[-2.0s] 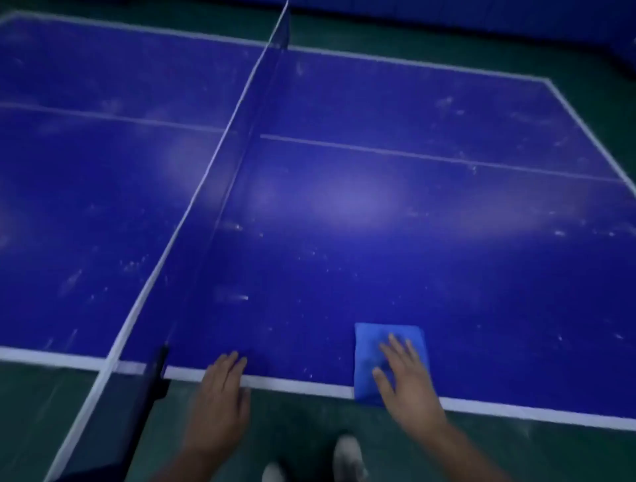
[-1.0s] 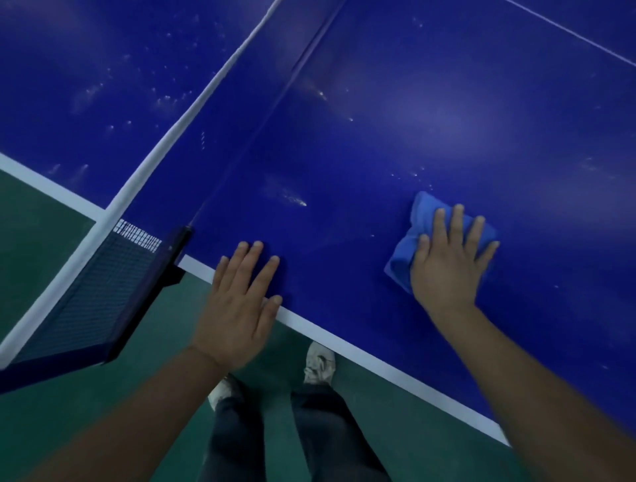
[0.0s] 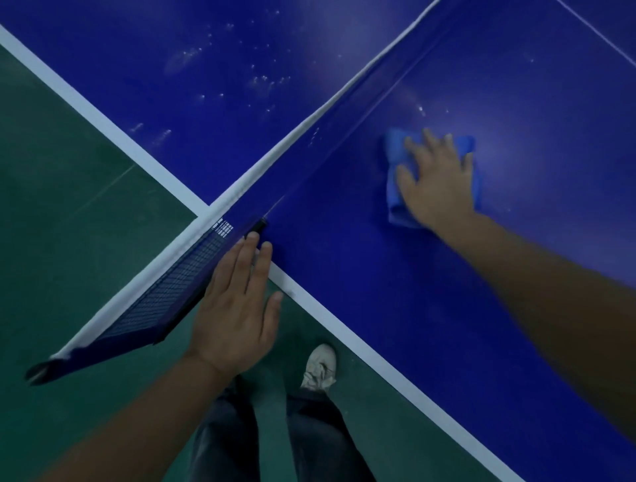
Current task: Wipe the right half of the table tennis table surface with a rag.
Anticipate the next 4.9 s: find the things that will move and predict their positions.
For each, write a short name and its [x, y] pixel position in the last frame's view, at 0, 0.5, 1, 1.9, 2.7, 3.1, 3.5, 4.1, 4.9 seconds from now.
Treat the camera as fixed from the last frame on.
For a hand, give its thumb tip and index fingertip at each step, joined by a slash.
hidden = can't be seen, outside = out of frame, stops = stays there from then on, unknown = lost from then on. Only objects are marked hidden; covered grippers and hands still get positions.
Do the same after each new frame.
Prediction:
blue rag: [431, 180] [410, 187] [391, 211] [550, 214] [409, 178] [435, 160] [406, 163] [428, 148] [610, 239]
left hand: [276, 284]/[258, 245] [268, 286]/[254, 240] [274, 286]/[258, 241] [375, 244]/[356, 204] [363, 246]/[350, 204] [361, 249]/[350, 209] [359, 250]/[349, 210] [360, 250]/[351, 210] [363, 248]/[355, 208]
right hand: [401, 166]/[408, 142] [373, 172]/[385, 140] [350, 198]/[365, 164] [527, 187]/[550, 168] [378, 186]/[366, 156] [401, 160]/[397, 134] [372, 175]/[362, 146] [398, 159]/[388, 132] [599, 206]/[625, 198]

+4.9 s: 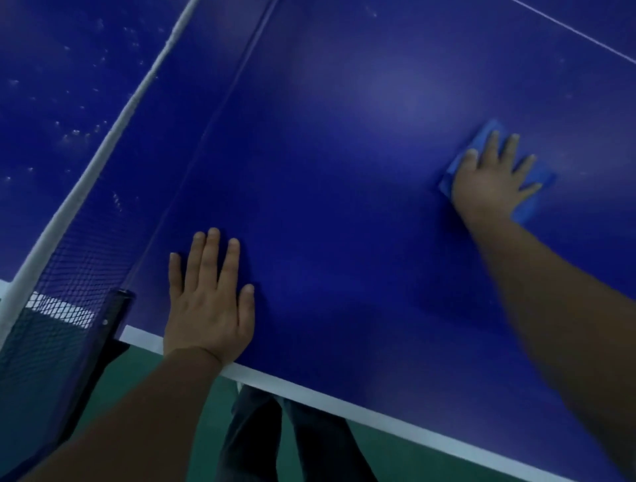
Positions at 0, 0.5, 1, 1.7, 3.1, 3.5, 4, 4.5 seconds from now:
blue rag: [496, 179] [526, 260] [515, 232] [378, 117] [351, 42] [327, 49] [337, 6] [474, 3]
left hand: [246, 282]/[228, 240] [251, 284]/[243, 243] [249, 283]/[241, 241] [253, 255]/[245, 225] [292, 135]/[282, 109] [292, 139]/[280, 109] stops
right hand: [474, 151]/[499, 133] [505, 231]/[532, 213] [495, 202]/[522, 184] [345, 104]/[356, 73] [316, 46]/[309, 22] [297, 63]/[281, 38] [302, 7]/outside outside

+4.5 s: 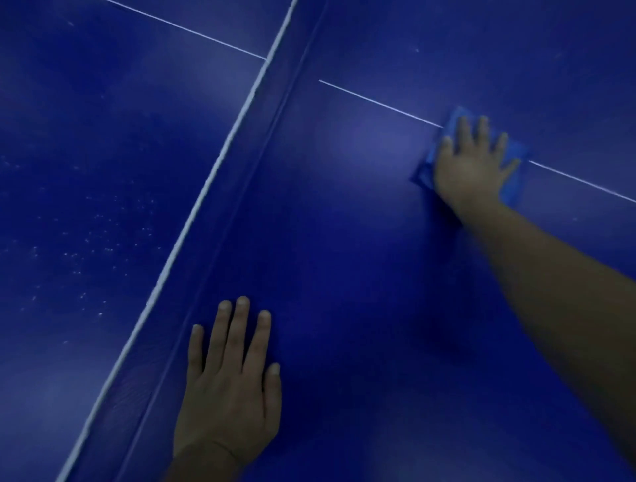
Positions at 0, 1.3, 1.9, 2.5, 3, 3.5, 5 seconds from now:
blue rag: [473, 162] [498, 303] [575, 284] [581, 264] [621, 322] [588, 446] outside
left hand: [270, 363]/[256, 313] [273, 360]/[256, 309] [275, 360]/[256, 308] [273, 358]/[256, 307] [276, 361]/[259, 307] [286, 365]/[263, 309] outside/[450, 474]
right hand: [447, 143]/[465, 122] [456, 302]/[451, 265] [539, 273]/[541, 238] [544, 246]/[553, 216] [591, 297]/[607, 271] [561, 408]/[593, 383] outside

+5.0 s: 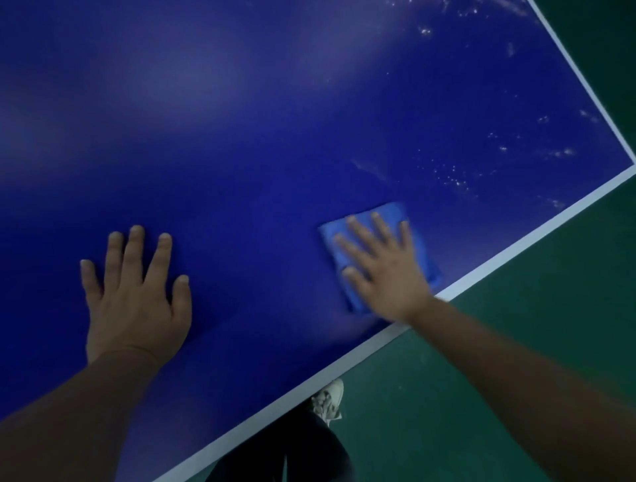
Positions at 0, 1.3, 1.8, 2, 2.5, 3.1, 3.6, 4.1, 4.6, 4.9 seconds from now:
blue rag: [378, 257] [402, 148] [346, 65] [272, 98] [254, 91] [251, 56] [242, 35] [161, 14] [240, 1] outside
left hand: [180, 275]/[157, 235] [180, 278]/[162, 244] [182, 276]/[164, 243] [181, 272]/[162, 245] [181, 264]/[162, 245] [172, 93]/[128, 73] [169, 87]/[134, 69] [172, 95]/[140, 81] [172, 88]/[139, 72] [175, 94]/[142, 82]
right hand: [348, 261]/[340, 229] [374, 127]/[390, 107] [318, 57]/[323, 32] [238, 107]/[229, 79] [220, 104]/[208, 79] [221, 63]/[204, 41] [210, 41]/[196, 18] [123, 19]/outside [209, 10]/outside outside

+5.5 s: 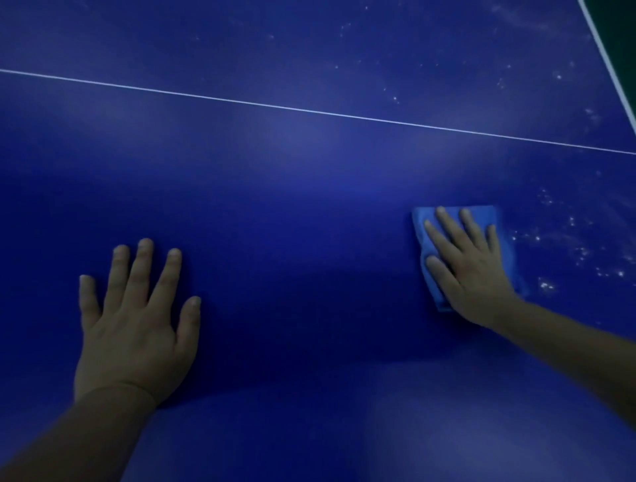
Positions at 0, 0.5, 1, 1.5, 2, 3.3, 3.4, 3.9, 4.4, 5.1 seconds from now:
blue rag: [465, 257] [468, 315] [499, 374] outside outside outside [485, 449] [534, 452] [511, 395] [516, 301]
left hand: [194, 294]/[169, 251] [196, 299]/[174, 249] [199, 298]/[174, 249] outside/[367, 428] outside/[370, 431] outside/[370, 429] outside/[369, 430] outside/[366, 431] outside/[370, 429] [398, 327]/[360, 281]
right hand: [430, 255]/[424, 222] [425, 313]/[420, 273] [457, 353]/[464, 313] [473, 460]/[484, 412] outside outside/[536, 450] [446, 433]/[453, 382] [494, 442]/[490, 394] [466, 394]/[460, 347] [485, 296]/[476, 259]

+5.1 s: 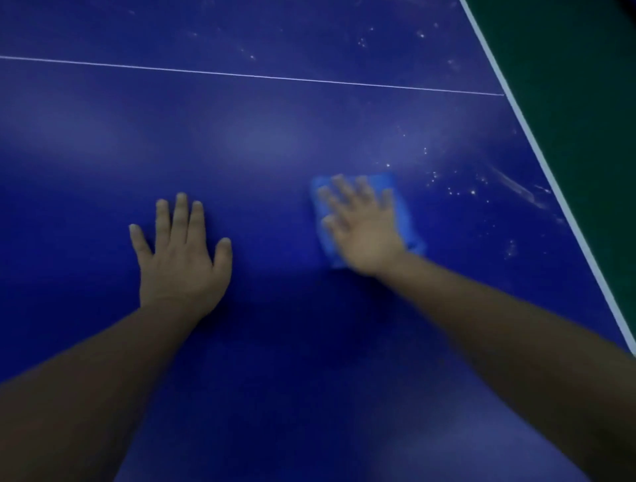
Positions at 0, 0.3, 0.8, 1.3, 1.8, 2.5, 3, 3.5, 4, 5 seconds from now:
blue rag: [365, 221] [405, 202] [412, 195] [399, 153] [337, 150] [311, 142] [395, 154] [447, 217] [404, 211] [441, 316]
left hand: [222, 236]/[193, 202] [223, 232]/[193, 199] [224, 231]/[194, 201] [225, 232]/[193, 203] [225, 231]/[196, 203] [226, 234]/[196, 209] [225, 234]/[194, 207] [224, 233]/[193, 204] [224, 233]/[193, 201] [275, 353]/[251, 303]
right hand: [331, 216]/[328, 188] [375, 187]/[382, 164] [385, 182]/[391, 158] [372, 140]/[380, 120] [307, 141]/[312, 114] [280, 145]/[273, 125] [365, 158]/[358, 140] [417, 223]/[410, 197] [372, 216]/[365, 189] [404, 299]/[409, 267]

